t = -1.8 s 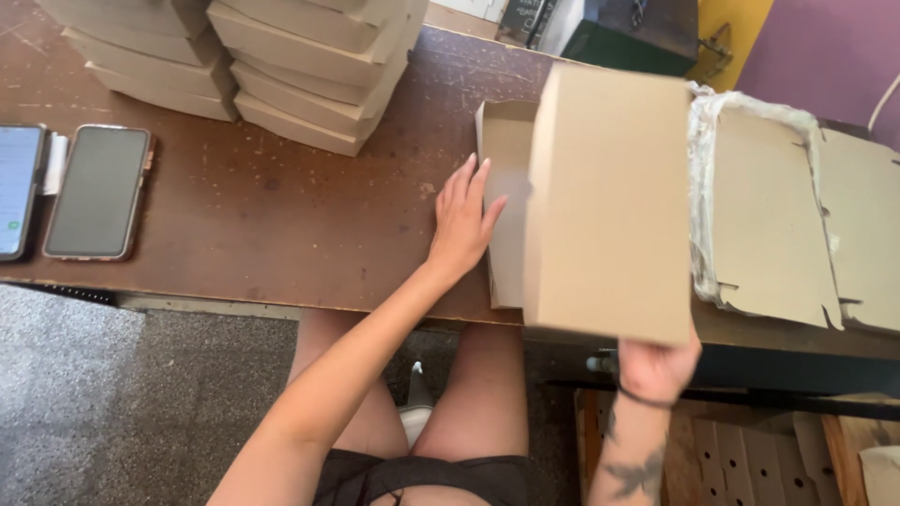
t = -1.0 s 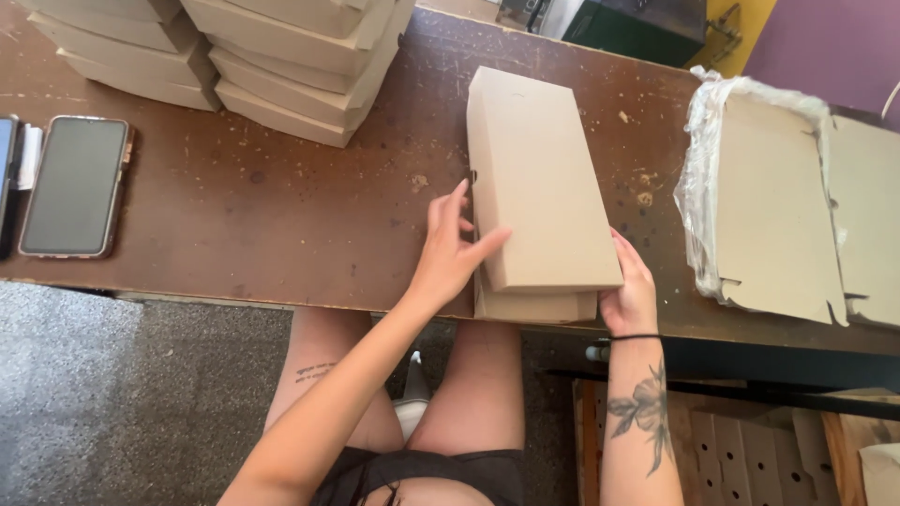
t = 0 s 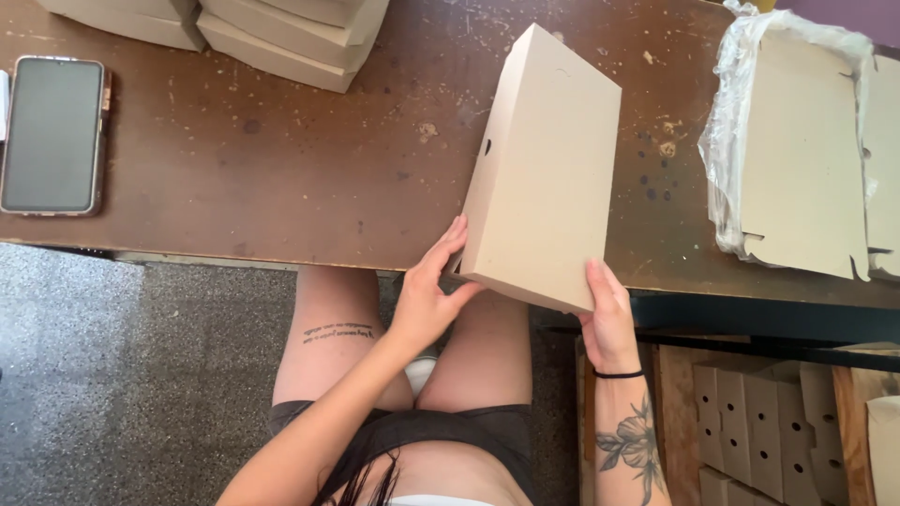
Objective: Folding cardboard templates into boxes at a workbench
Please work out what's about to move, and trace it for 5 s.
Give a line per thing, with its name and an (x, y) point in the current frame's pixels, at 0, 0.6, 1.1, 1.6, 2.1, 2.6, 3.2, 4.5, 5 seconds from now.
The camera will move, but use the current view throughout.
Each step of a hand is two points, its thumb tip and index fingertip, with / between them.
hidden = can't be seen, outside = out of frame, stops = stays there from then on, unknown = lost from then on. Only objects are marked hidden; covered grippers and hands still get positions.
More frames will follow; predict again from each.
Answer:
folded cardboard box lid: (544, 176) (558, 169) (550, 172) (570, 174) (488, 189) (509, 177) (495, 179) (488, 246) (494, 259)
left hand: (487, 287)/(469, 234) (465, 272)/(469, 237) (472, 256)/(465, 238) (483, 252)/(497, 226) (449, 276)/(413, 217) (419, 276)/(419, 236) (477, 321)/(471, 270) (447, 297)/(417, 244) (417, 285)/(393, 233)
right hand: (593, 262)/(578, 250) (578, 271)/(556, 274) (589, 269)/(550, 267) (577, 273)/(543, 275) (539, 303)/(551, 272) (535, 326)/(534, 303) (540, 305)/(529, 278) (537, 316)/(554, 275) (564, 305)/(605, 244)

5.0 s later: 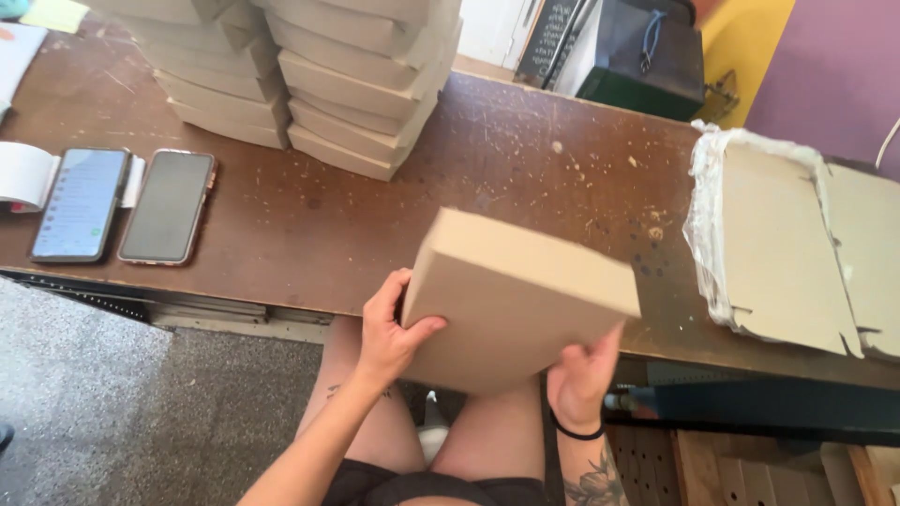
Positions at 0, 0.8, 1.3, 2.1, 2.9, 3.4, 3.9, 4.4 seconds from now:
folded cardboard box lid: (506, 306) outside outside hidden hidden hidden hidden hidden
cardboard tray template: (780, 250) (780, 250) (780, 250) (780, 250) (780, 250) outside (545, 246) (482, 227)
left hand: (444, 321)/(426, 283) outside outside unknown
right hand: (566, 346)/(599, 300) outside outside (551, 243)/(563, 207) (737, 325)/(760, 295) (836, 301)/(835, 282) (477, 354)/(471, 334) (498, 346)/(496, 337)

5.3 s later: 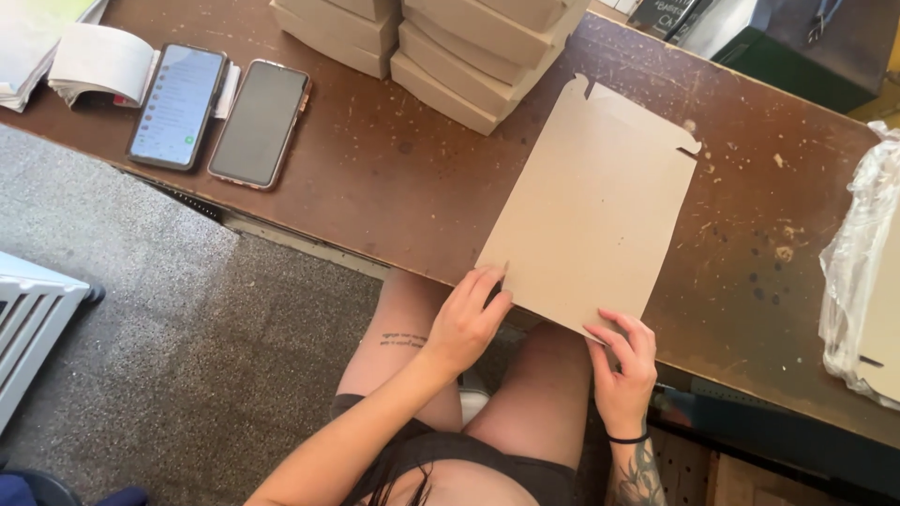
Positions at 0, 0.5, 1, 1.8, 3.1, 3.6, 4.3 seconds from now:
cardboard tray template: (591, 211) (609, 222) (613, 217) (573, 253) (591, 234) (597, 235) (654, 310)
left hand: (500, 291)/(500, 302) (511, 314)/(507, 318) (533, 322)/(541, 322) (432, 313)/(467, 273) (527, 287)/(524, 249) (623, 340)/(609, 333) (586, 376)/(579, 383)
right hand: (593, 335)/(589, 329) (621, 353)/(621, 343) (625, 342)/(635, 349) (608, 361)/(619, 331) (610, 339)/(631, 343) (668, 369)/(672, 364) (700, 454)/(698, 404)

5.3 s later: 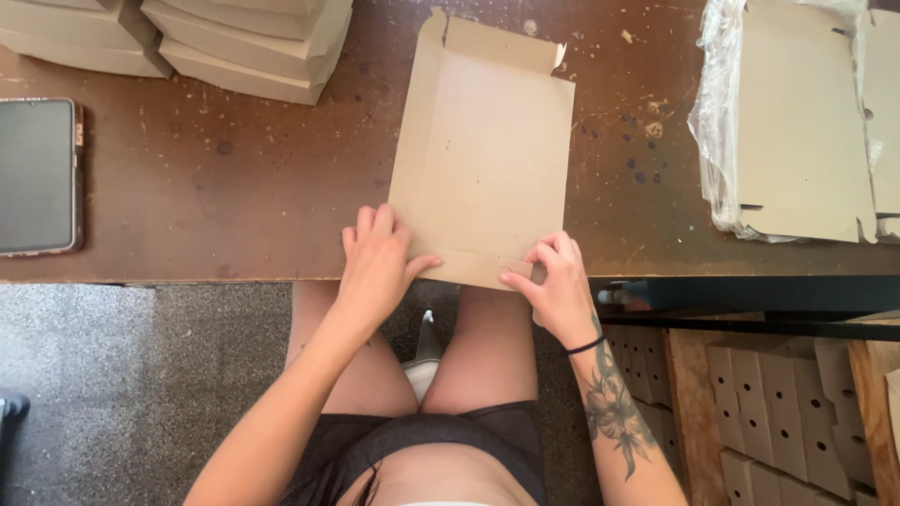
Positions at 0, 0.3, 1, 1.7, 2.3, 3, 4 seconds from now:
cardboard tray template: (482, 155) (480, 160) (486, 169) (462, 220) (462, 200) (515, 196) (481, 172)
left hand: (435, 266)/(407, 256) (460, 292)/(456, 259) (467, 304)/(479, 301) (355, 312)/(352, 278) (368, 263)/(342, 248) (492, 339)/(490, 326) (470, 307)/(470, 301)
right hand: (503, 278)/(530, 271) (521, 336)/(532, 277) (543, 291)/(563, 271) (541, 307)/(546, 298) (543, 258)/(556, 265) (534, 333)/(540, 335) (553, 291)/(556, 291)

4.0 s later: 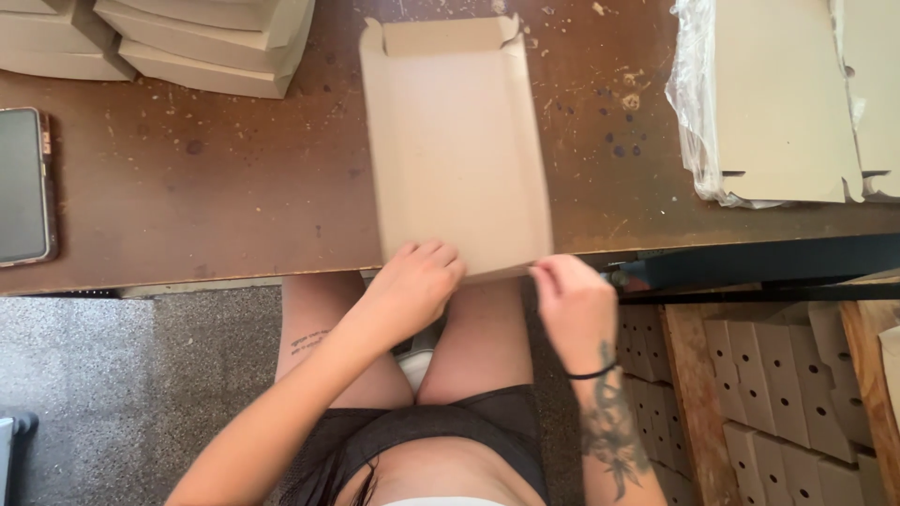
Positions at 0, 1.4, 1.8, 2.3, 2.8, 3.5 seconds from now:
cardboard tray template: (454, 152) (468, 172) (466, 189) (471, 164) (473, 157) (467, 147)
left hand: (453, 289)/(453, 283) (550, 282)/(540, 284) (479, 278)/(484, 258) (479, 322)/(475, 290) (481, 273)/(469, 271) (459, 283)/(456, 274)
right hand: (534, 267)/(537, 267) (563, 290)/(564, 293) (592, 267)/(592, 267) (523, 271)/(530, 233) (523, 295)/(524, 292) (533, 262)/(533, 260)

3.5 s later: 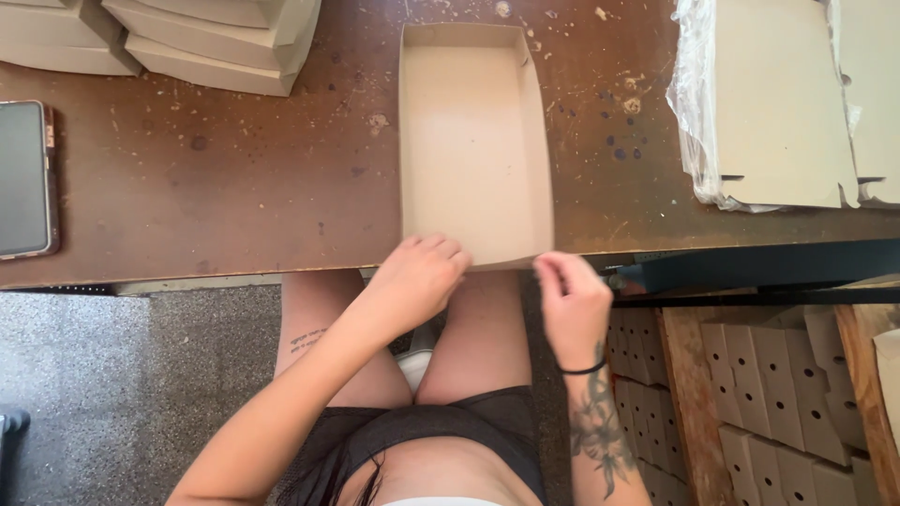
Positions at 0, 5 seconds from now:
notched cardboard lid template: (872, 91) outside
right hand: (537, 262)/(537, 260) (861, 167)/(866, 171)

